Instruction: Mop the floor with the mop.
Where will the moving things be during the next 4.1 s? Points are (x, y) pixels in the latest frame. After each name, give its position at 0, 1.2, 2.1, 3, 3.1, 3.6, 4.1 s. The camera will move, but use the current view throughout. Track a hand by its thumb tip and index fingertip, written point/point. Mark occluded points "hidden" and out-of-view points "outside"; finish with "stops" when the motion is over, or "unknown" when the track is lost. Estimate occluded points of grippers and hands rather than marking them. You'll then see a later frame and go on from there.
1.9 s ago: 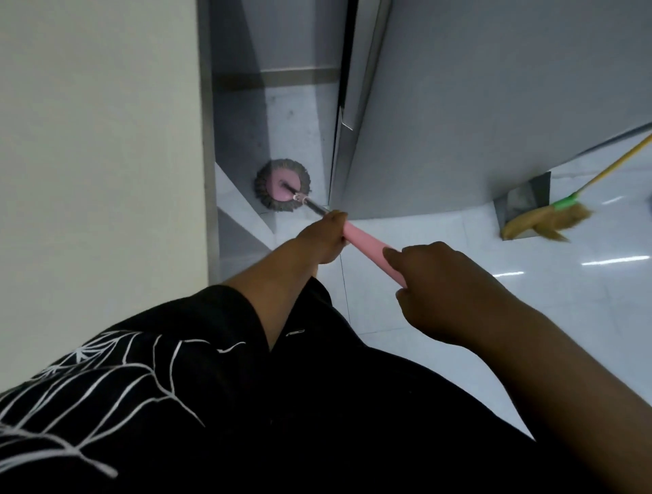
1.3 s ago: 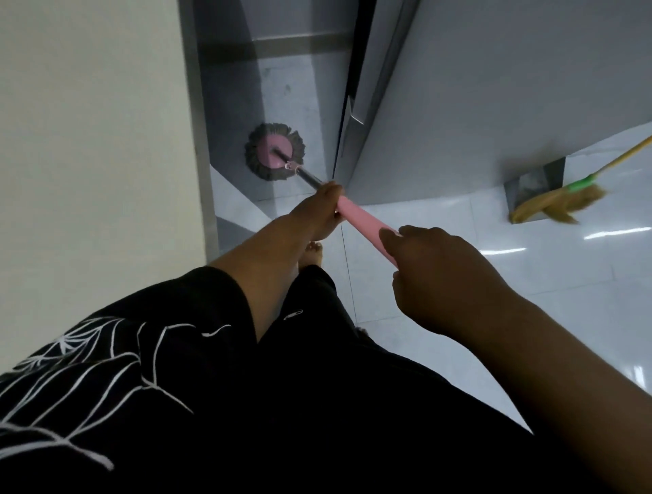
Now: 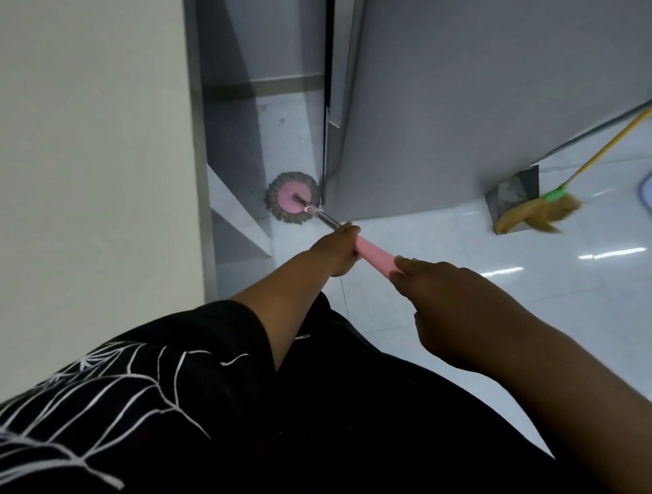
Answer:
pink-handled spin mop with round gray head: (329, 221) (283, 96) (292, 158) (303, 191) (290, 174) (241, 111) (254, 125)
left hand: (359, 252)/(356, 233) (315, 116)/(313, 117) (317, 197)/(317, 184) (337, 227)/(331, 211) (324, 212)/(318, 194) (272, 145)/(271, 131) (280, 165)/(279, 144)
right hand: (416, 303)/(393, 284) (315, 131)/(310, 115) (344, 216)/(330, 198) (385, 254)/(361, 242) (364, 231)/(345, 221) (297, 151)/(282, 136) (313, 173)/(299, 156)

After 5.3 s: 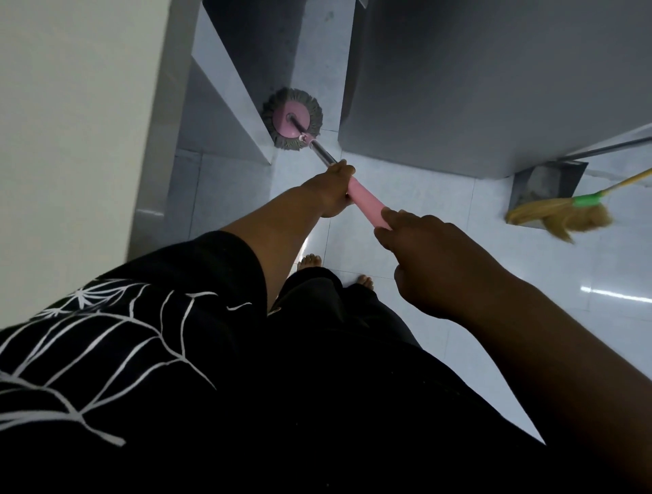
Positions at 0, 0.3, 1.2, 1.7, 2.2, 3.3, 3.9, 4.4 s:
pink-handled spin mop with round gray head: (325, 156) (299, 134) (364, 276) (331, 337) (255, 282) (234, 249) (343, 325) (253, 289)
left hand: (353, 198)/(352, 170) (329, 180)/(330, 151) (386, 296)/(384, 270) (364, 337)/(358, 310) (303, 288)/(297, 268) (282, 258)/(268, 235) (385, 310)/(365, 286) (305, 282)/(290, 264)
right hand: (394, 264)/(379, 237) (359, 236)/(345, 210) (452, 417)/(435, 383) (432, 488)/(413, 442) (367, 382)/(332, 346) (347, 307)/(320, 293) (512, 396)/(463, 375) (379, 344)/(343, 325)

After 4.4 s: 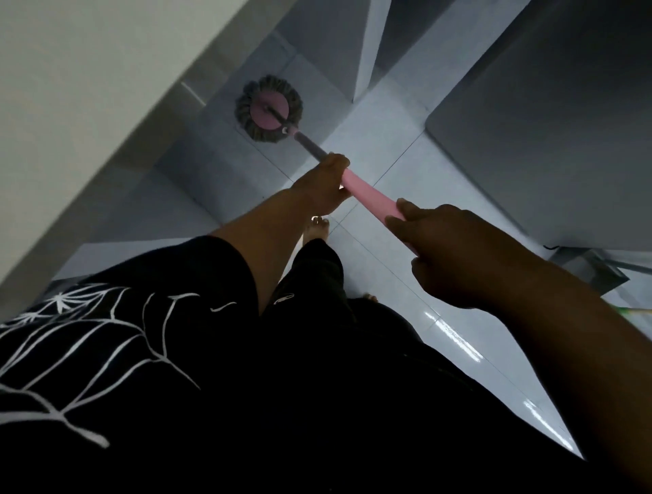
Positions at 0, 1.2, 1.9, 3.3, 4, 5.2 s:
pink-handled spin mop with round gray head: (314, 150) (320, 215) (309, 248) (274, 264) (317, 338) (163, 219)
left hand: (350, 190)/(346, 167) (358, 235)/(350, 210) (356, 258)/(347, 236) (313, 278)/(305, 251) (359, 333)/(348, 306) (212, 232)/(200, 208)
right hand: (418, 255)/(390, 222) (451, 320)/(417, 294) (446, 362)/(413, 328) (380, 364)/(359, 343) (460, 460)/(418, 424) (232, 296)/(225, 280)

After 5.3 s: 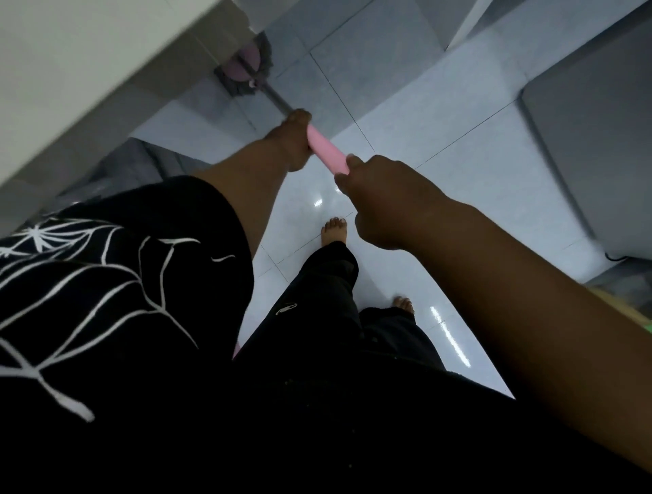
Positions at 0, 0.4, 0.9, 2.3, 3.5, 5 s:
pink-handled spin mop with round gray head: (281, 105) (352, 212) (417, 339) (171, 327) (387, 451) (286, 445)
left hand: (312, 144)/(305, 116) (380, 234)/(373, 201) (445, 325)/(434, 298) (238, 307)/(226, 280) (425, 403)/(407, 370) (334, 399)/(323, 369)
right hand: (362, 205)/(354, 187) (479, 337)/(450, 311) outside/(557, 459) (231, 450)/(223, 420) outside outside

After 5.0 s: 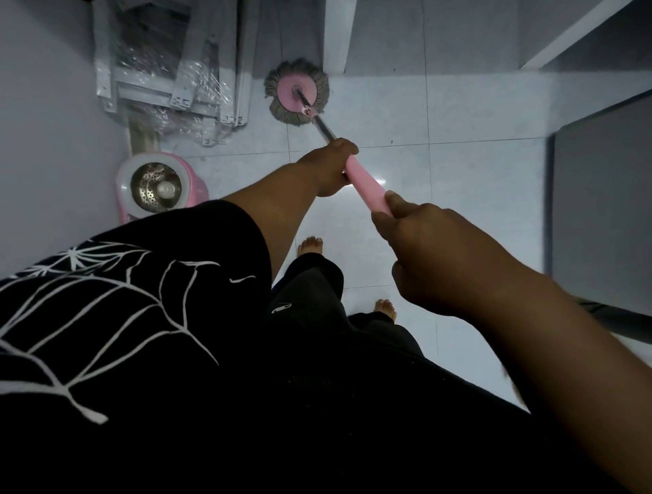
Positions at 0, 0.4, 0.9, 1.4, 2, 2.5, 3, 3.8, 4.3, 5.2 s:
pink-handled spin mop with round gray head: (325, 131) (374, 226) (363, 288) (306, 241) (316, 297) (381, 338) (464, 296) (362, 153) (389, 269) (417, 281)
left hand: (350, 178)/(354, 150) (396, 247)/(394, 223) (390, 289)/(383, 266) (346, 248)/(338, 227) (351, 293)/(341, 269) (414, 314)/(395, 290) (484, 296)/(478, 273) (374, 196)/(378, 166) (400, 297)/(406, 266) (414, 307)/(423, 279)
right hand: (409, 252)/(388, 228) (508, 359)/(467, 320) (523, 419)/(475, 388) (461, 334)/(418, 317) (473, 400)/(431, 376) (595, 435)/(527, 413) outside/(606, 408) (430, 282)/(411, 248) (467, 441)/(448, 379) (476, 467)/(459, 408)

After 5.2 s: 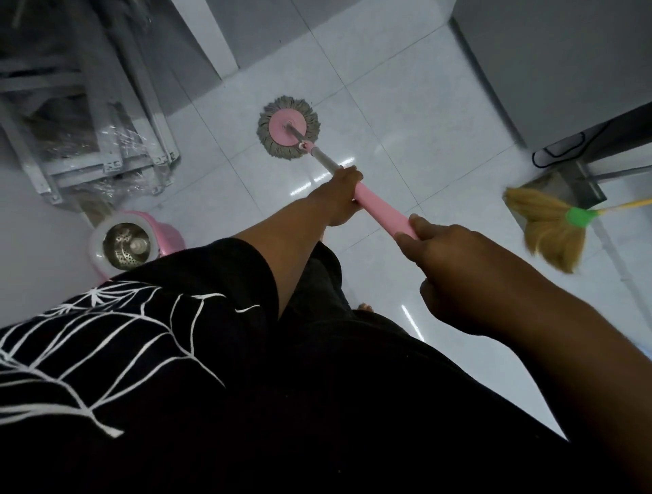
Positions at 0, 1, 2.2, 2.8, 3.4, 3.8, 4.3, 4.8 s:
pink-handled spin mop with round gray head: (327, 162) (309, 123) (314, 28) (335, 49) (380, 201) (384, 148) outside (404, 44)
left hand: (361, 202)/(358, 176) (343, 170)/(341, 154) (338, 96)/(343, 75) (354, 119)/(354, 103) (388, 251)/(395, 231) (386, 208)/(401, 185) (396, 78)/(410, 60) (395, 121)/(412, 99)
right hand: (432, 271)/(399, 235) (385, 225)/(363, 201) (358, 113)/(346, 92) (388, 145)/(373, 128) (416, 361)/(401, 325) (404, 278)/(396, 245) (402, 78)/(403, 62) (411, 148)/(423, 111)

